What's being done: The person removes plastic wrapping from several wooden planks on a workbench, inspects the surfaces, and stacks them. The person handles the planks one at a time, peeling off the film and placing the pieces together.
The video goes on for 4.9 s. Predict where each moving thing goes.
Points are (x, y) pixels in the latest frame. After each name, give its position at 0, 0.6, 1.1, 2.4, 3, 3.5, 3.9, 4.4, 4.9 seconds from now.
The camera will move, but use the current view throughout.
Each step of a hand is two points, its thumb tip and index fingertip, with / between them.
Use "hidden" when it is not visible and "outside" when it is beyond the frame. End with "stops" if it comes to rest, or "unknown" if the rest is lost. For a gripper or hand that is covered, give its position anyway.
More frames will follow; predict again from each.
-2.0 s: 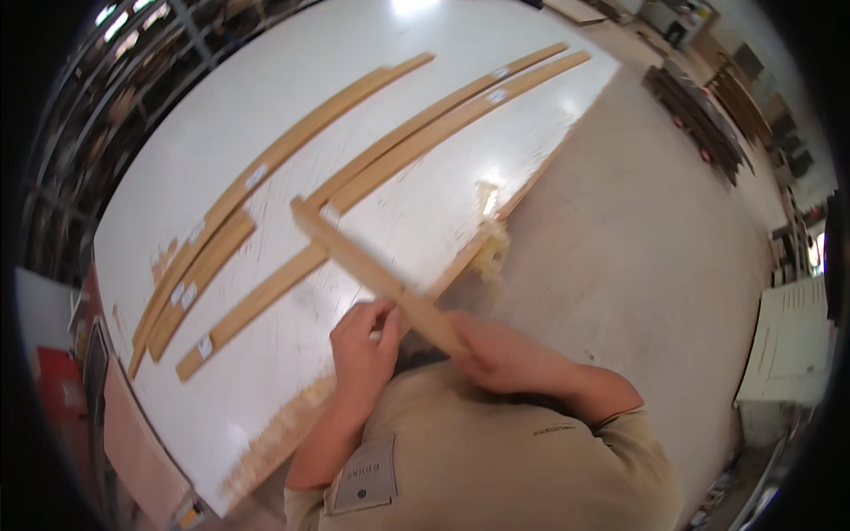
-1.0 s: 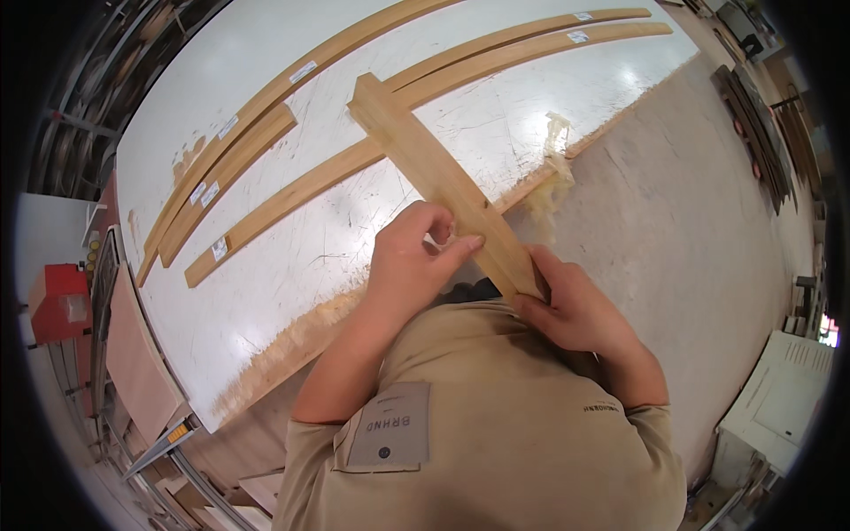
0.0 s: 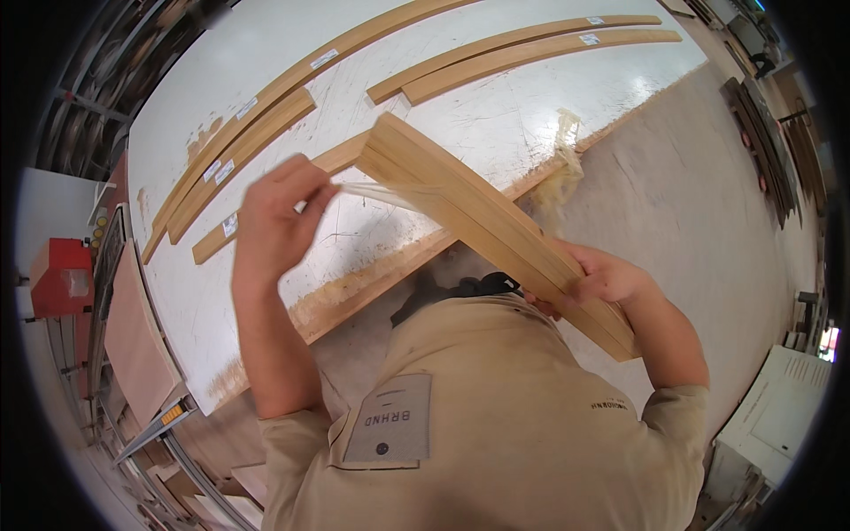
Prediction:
pair of narrow wooden planks: (498, 232) (528, 260) (523, 248) (547, 216) (612, 214) (637, 261) (634, 264) (626, 256) (624, 240)
strip of clear plastic tape: (379, 192) (311, 168) (342, 155) (278, 236) (457, 190) (538, 215) (553, 215) (554, 203) (541, 193)
left hand: (334, 189)/(323, 190) (217, 139)/(210, 141) (278, 146)/(296, 125) unknown
right hand: (565, 305)/(515, 257) (615, 337)/(567, 312) (570, 295)/(543, 250) (559, 241)/(534, 194) (612, 276)/(627, 225) (621, 318)/(647, 277) (625, 316)/(646, 275) (621, 313)/(639, 271) (623, 301)/(635, 256)

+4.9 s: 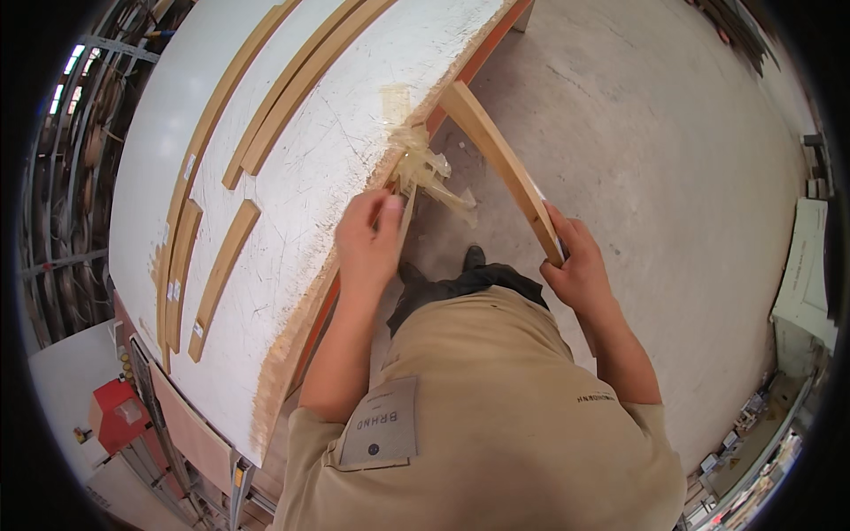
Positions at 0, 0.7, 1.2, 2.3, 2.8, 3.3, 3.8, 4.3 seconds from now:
pair of narrow wooden planks: (525, 192) (413, 240) (322, 282) (296, 79) (250, 225) (244, 320) (229, 340) (229, 346)
single short wooden plank: (218, 276) (218, 276) (218, 276) (218, 276) (218, 276) (218, 276) (218, 296) (232, 310)
left hand: (388, 202)/(386, 197) (307, 219)/(334, 208) (257, 277)/(292, 245) (243, 299)/(251, 295) (241, 317)/(245, 313) (249, 366)/(249, 364) (251, 378)/(251, 380) (256, 370)/(257, 371)
right hand: (550, 264)/(544, 207) (458, 275)/(398, 214) (381, 331)/(324, 286) (339, 65)/(297, 47) (271, 217)/(239, 206) (259, 333)/(228, 316) (229, 312)/(197, 294) (263, 333)/(220, 312)

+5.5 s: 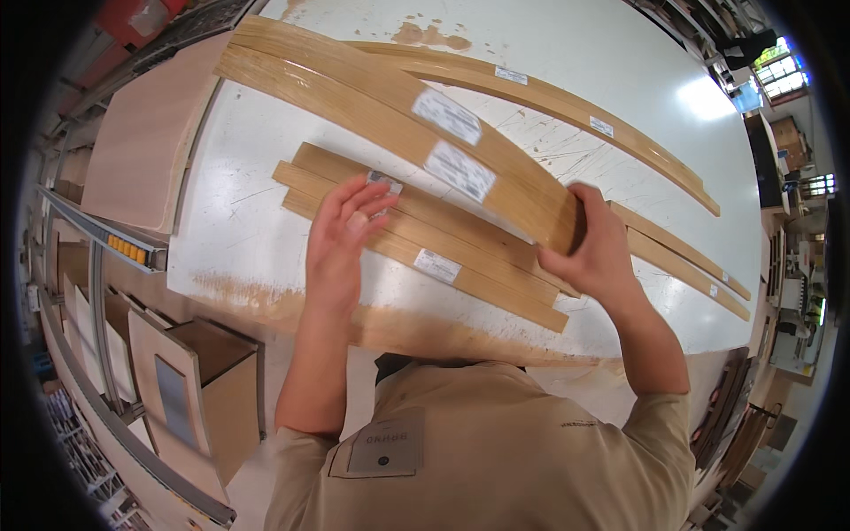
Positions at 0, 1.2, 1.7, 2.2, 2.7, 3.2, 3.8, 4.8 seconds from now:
pair of medium wooden planks: (425, 133) (537, 270) (531, 284) (532, 286) (520, 302) (522, 309) (532, 345) (525, 320)
left hand: (361, 213)/(367, 181) (524, 312)/(514, 281) (527, 302)/(520, 280) (517, 291)/(503, 260) (488, 240)/(466, 179) (472, 235)/(478, 224) (528, 361)/(529, 293) (521, 289)/(499, 200)
right hand: (543, 248)/(566, 195) (565, 389)/(523, 339) (581, 370)/(515, 320) (583, 367)/(514, 333) (555, 403)/(510, 371) (546, 404)/(508, 375) (543, 405)/(520, 361) (551, 415)/(519, 396)

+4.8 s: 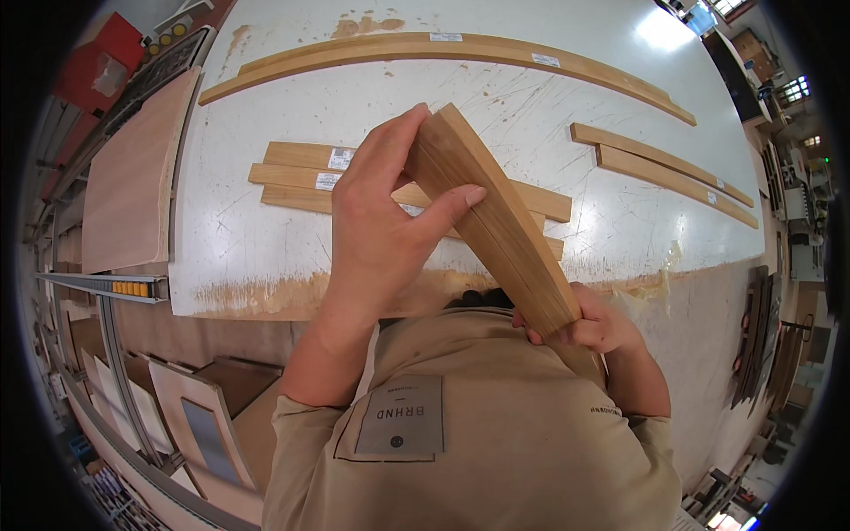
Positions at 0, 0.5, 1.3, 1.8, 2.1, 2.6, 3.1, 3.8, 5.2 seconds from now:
pair of medium wooden planks: (505, 236) (506, 240) (506, 235) (505, 238) (502, 240) (509, 231) (502, 239) (492, 255) (503, 238)
strip of clear plastic tape: hidden hidden hidden hidden hidden (453, 160) (434, 165) (357, 126) (471, 228)
left hand: (475, 186)/(428, 111) (465, 188)/(426, 114) (436, 171)/(415, 126) (456, 193)/(448, 189) (434, 186)/(431, 185) (445, 179)/(425, 165) (429, 170)/(426, 169) (331, 125)/(331, 122) (487, 298)/(491, 294)
right hand: (567, 338)/(528, 327) (566, 340)/(522, 325) (563, 338)/(525, 320) (550, 337)/(524, 311) (550, 337)/(523, 311) (561, 332)/(525, 306) (558, 332)/(520, 310) (558, 340)/(521, 318) (533, 325)/(556, 250)

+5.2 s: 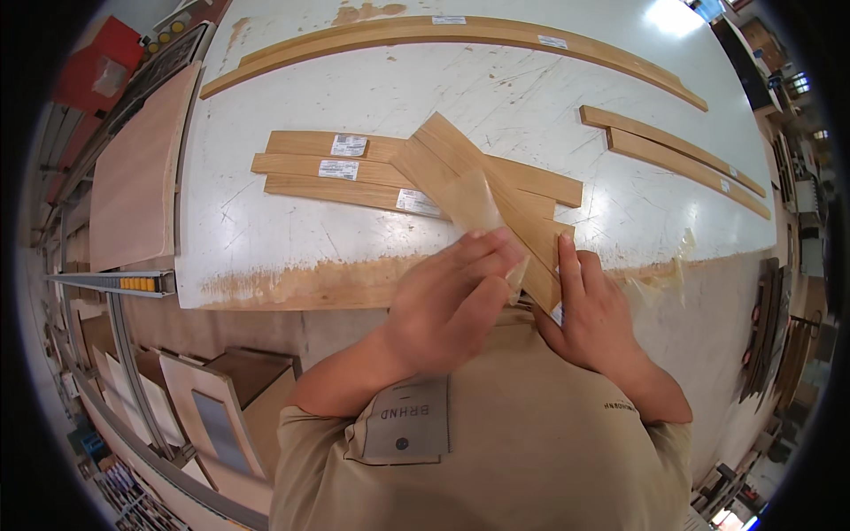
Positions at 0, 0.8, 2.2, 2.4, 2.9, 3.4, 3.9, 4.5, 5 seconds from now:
pair of medium wooden planks: (511, 223) (588, 174) (687, 388) (690, 379) (727, 313) (719, 264) (737, 265) (740, 278) (738, 298)
strip of clear plastic tape: (475, 212) (497, 366) (647, 272) (648, 273) (687, 314) hidden hidden hidden hidden
left hand: (494, 286)/(497, 283) (403, 397)/(378, 363) (644, 288)/(653, 281) (636, 295)/(652, 285) (689, 369)/(692, 335) (701, 308)/(694, 278) (716, 299)/(696, 277) (699, 321)/(692, 284) (652, 343)/(661, 296)
right hand: (543, 314)/(566, 236) (587, 224)/(625, 161) (674, 393)/(699, 391) (674, 388)/(701, 383) (718, 322)/(742, 300) (742, 265)/(739, 234) (769, 271)/(753, 220) (784, 263)/(767, 211) (788, 283)/(781, 235)

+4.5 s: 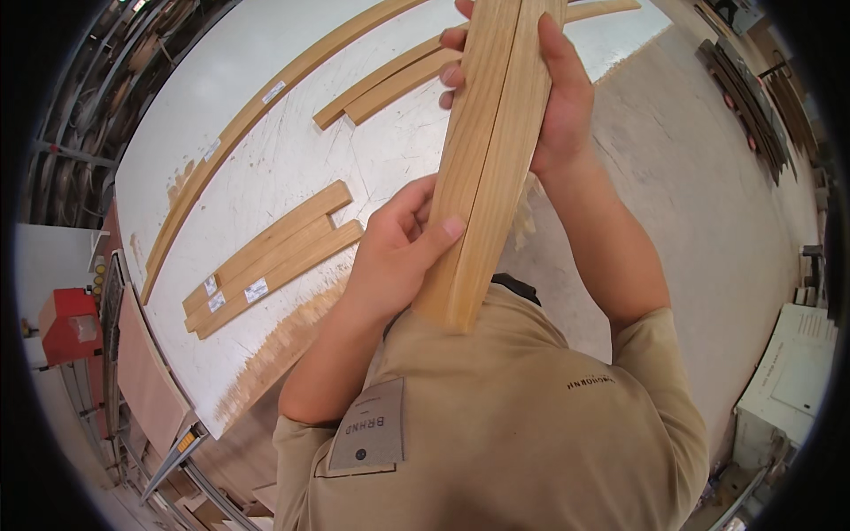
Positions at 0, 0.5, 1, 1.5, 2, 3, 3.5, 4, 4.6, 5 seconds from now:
pair of medium wooden planks: (497, 113) (523, 134) (549, 142) (560, 149) (573, 152) (564, 149) (584, 183) (603, 169) (590, 212) (581, 216)
left hand: (464, 218)/(459, 177) (436, 281)/(430, 222) (442, 278)/(412, 222) (448, 265)/(418, 234) (443, 260)/(415, 230) (440, 251)/(412, 217) (451, 263)/(423, 226) (428, 245)/(391, 212) (439, 232)/(429, 231) (423, 221)/(417, 225)
right hand: (550, 21)/(462, 10) (608, 31)/(528, 1) (649, 68)/(588, 19) (659, 99)/(606, 36) (688, 128)/(609, 29) (687, 119)/(626, 34) (711, 161)/(663, 66) (719, 171)/(690, 78) (735, 325)/(748, 124) (729, 337)/(753, 143)

